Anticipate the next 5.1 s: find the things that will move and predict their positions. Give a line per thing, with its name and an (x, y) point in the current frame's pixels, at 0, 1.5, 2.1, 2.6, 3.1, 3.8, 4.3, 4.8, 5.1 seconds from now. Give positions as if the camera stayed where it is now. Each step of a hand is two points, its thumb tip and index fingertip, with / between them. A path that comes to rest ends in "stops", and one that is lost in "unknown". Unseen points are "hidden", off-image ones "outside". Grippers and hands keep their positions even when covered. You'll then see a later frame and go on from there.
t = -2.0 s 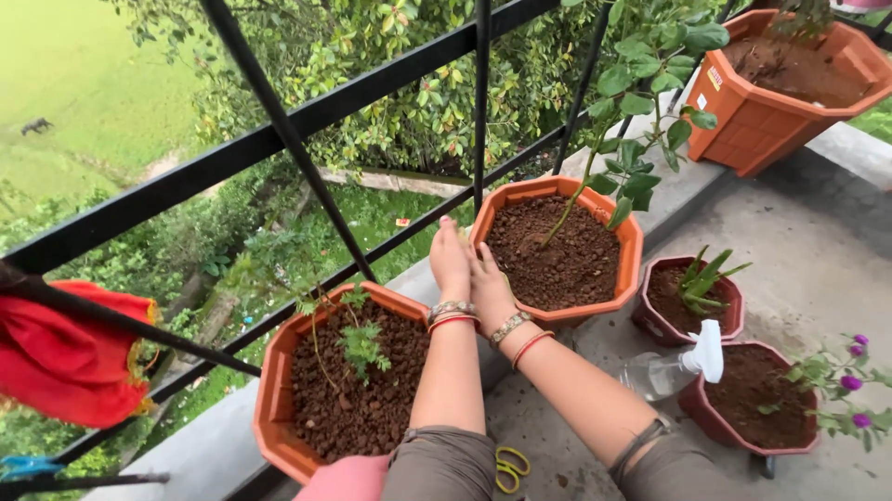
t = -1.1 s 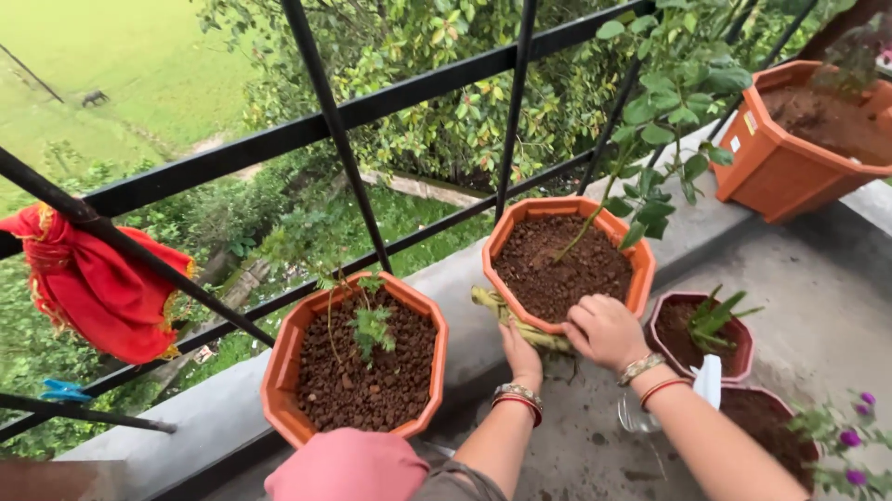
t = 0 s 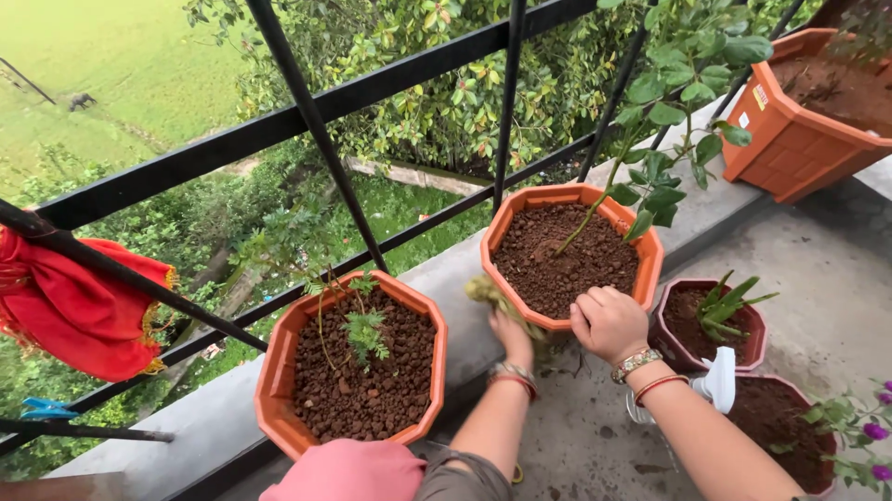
olive-green cloth: (507, 309) (522, 323) (520, 319) (514, 315) (485, 265) (515, 323) (525, 330) (515, 318) (471, 253)
left hand: (498, 309)/(493, 305) (504, 296)/(522, 291) (506, 303)/(514, 295) (499, 293)/(520, 286) (469, 255)/(487, 255) (499, 308)/(514, 301) (510, 314)/(521, 314) (503, 297)/(526, 287) (455, 257)/(472, 247)

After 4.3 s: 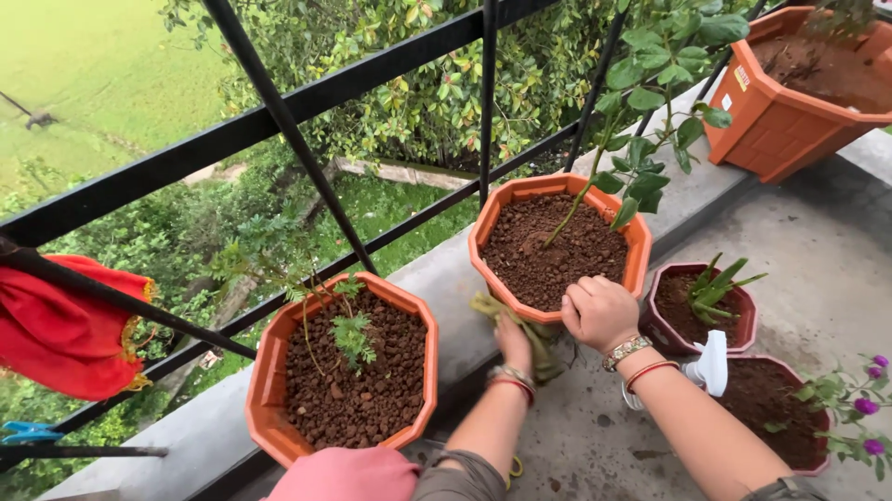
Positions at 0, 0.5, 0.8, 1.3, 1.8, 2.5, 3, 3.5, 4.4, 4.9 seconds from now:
olive-green cloth: (519, 327) (507, 316) (458, 254) (455, 216) (511, 228) (578, 267) (581, 273) (615, 287) (427, 235) (450, 245)
left hand: (502, 312)/(513, 311) (494, 295)/(516, 284) (443, 259)/(459, 248) (420, 225)/(440, 206) (429, 224)/(476, 179) (533, 270)/(533, 210) (510, 261)/(507, 258) (522, 247)/(542, 238) (432, 235)/(390, 210) (440, 249)/(430, 223)
right hand: (563, 298)/(573, 302) (564, 299)/(574, 304) (564, 301)/(573, 306) (566, 301)/(576, 306) (616, 239)/(584, 241) (612, 250)/(610, 242) (643, 261)/(642, 243) (661, 266)/(628, 263) (515, 316)/(537, 310) (537, 326)/(563, 323)

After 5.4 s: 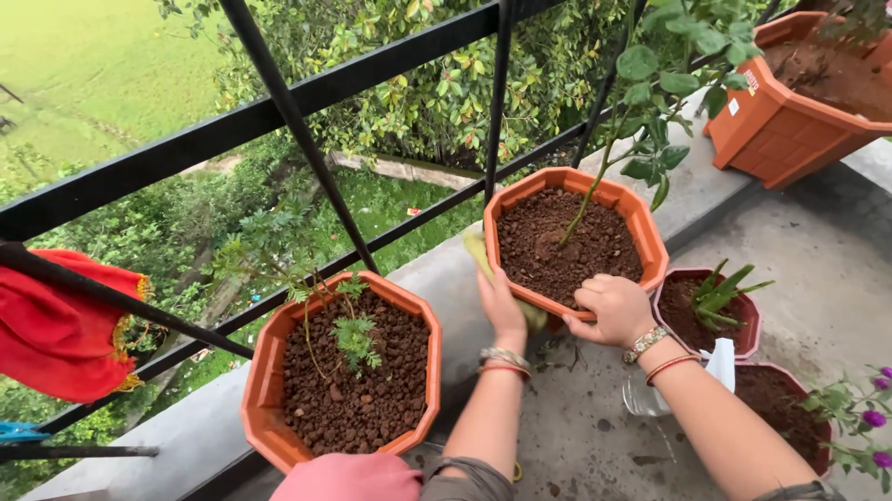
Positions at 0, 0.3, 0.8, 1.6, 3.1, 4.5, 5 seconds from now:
olive-green cloth: (488, 267) (505, 292) (506, 292) (543, 213) (495, 277) (525, 329) (520, 316)
left hand: (496, 271)/(485, 254) (491, 276)/(492, 262) (485, 263)/(495, 256) (525, 224)/(530, 212) (467, 258)/(463, 245) (501, 286)/(521, 283) (489, 257)/(516, 248)
right hand: (566, 317)/(590, 310) (565, 317)/(589, 310) (592, 281)/(592, 287) (569, 257)/(555, 227) (554, 315)/(571, 307) stops

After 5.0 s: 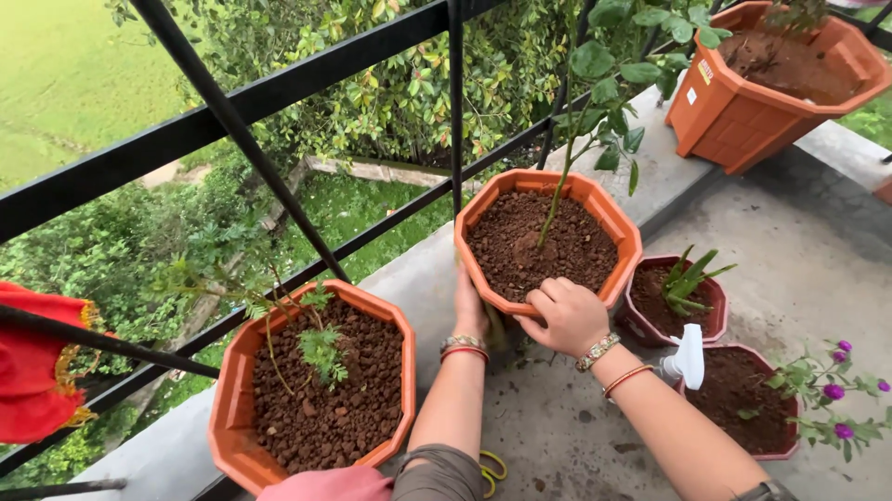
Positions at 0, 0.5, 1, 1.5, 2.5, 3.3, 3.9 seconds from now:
olive-green cloth: (492, 317) (482, 304) (500, 342) (446, 246) (455, 267) (495, 341) (448, 256)
left hand: (458, 261)/(484, 250) (451, 260)/(472, 245) (470, 281)/(498, 282) (425, 241)/(442, 225) (440, 256)/(459, 245) (470, 277)/(488, 272) (449, 250)/(477, 240)

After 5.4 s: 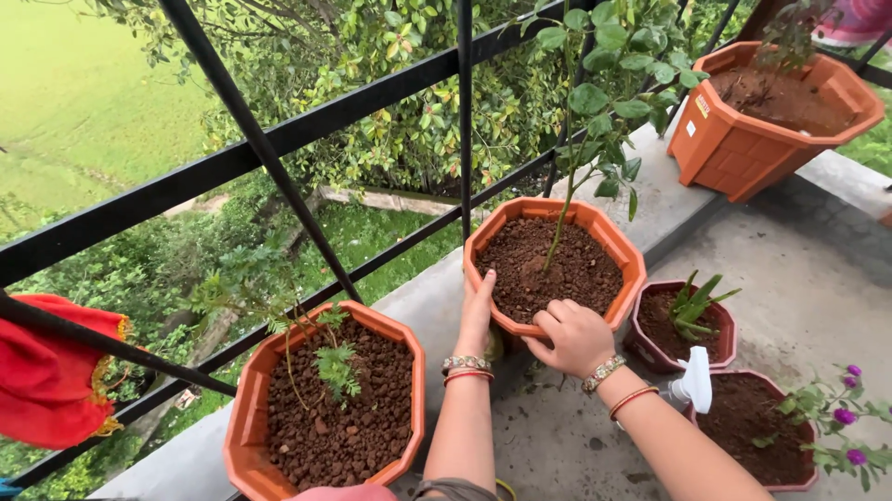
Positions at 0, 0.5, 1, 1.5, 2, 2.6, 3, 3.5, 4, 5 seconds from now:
olive-green cloth: (492, 341) (489, 333) (485, 319) (491, 337) (489, 328) (462, 272) (473, 261) (475, 271) (475, 229) (465, 293)
left hand: (486, 271)/(475, 260) (466, 267)/(474, 260) (473, 268)/(470, 267) (477, 275)/(482, 304) (463, 267)/(473, 279) (466, 263)/(448, 258) (480, 266)/(463, 249) (490, 280)/(471, 267) (485, 238)/(477, 233) (473, 267)/(494, 265)
right hand: (528, 338)/(545, 329) (529, 340)/(545, 330) (530, 339)/(547, 329) (530, 338)/(547, 328) (537, 337)/(569, 330) (499, 323)/(520, 313) (505, 327)/(529, 323) (535, 324)/(556, 329) (538, 316)/(558, 327) (537, 316)/(554, 328)

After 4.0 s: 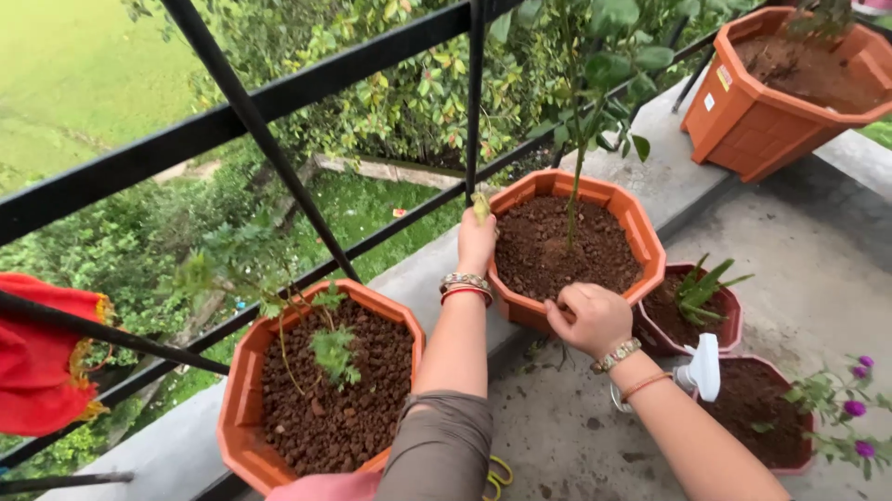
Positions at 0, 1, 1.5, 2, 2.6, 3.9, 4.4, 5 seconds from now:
olive-green cloth: (481, 207) (468, 273) (493, 324) (470, 238) (508, 328) (483, 295) (489, 288) (492, 304)
left hand: (491, 217)/(482, 212) (477, 247)/(498, 245) (481, 273)/(487, 286) (463, 241)/(485, 234) (487, 279)/(487, 293) (479, 276)/(471, 263) (470, 268)/(483, 255) (476, 267)/(500, 269)

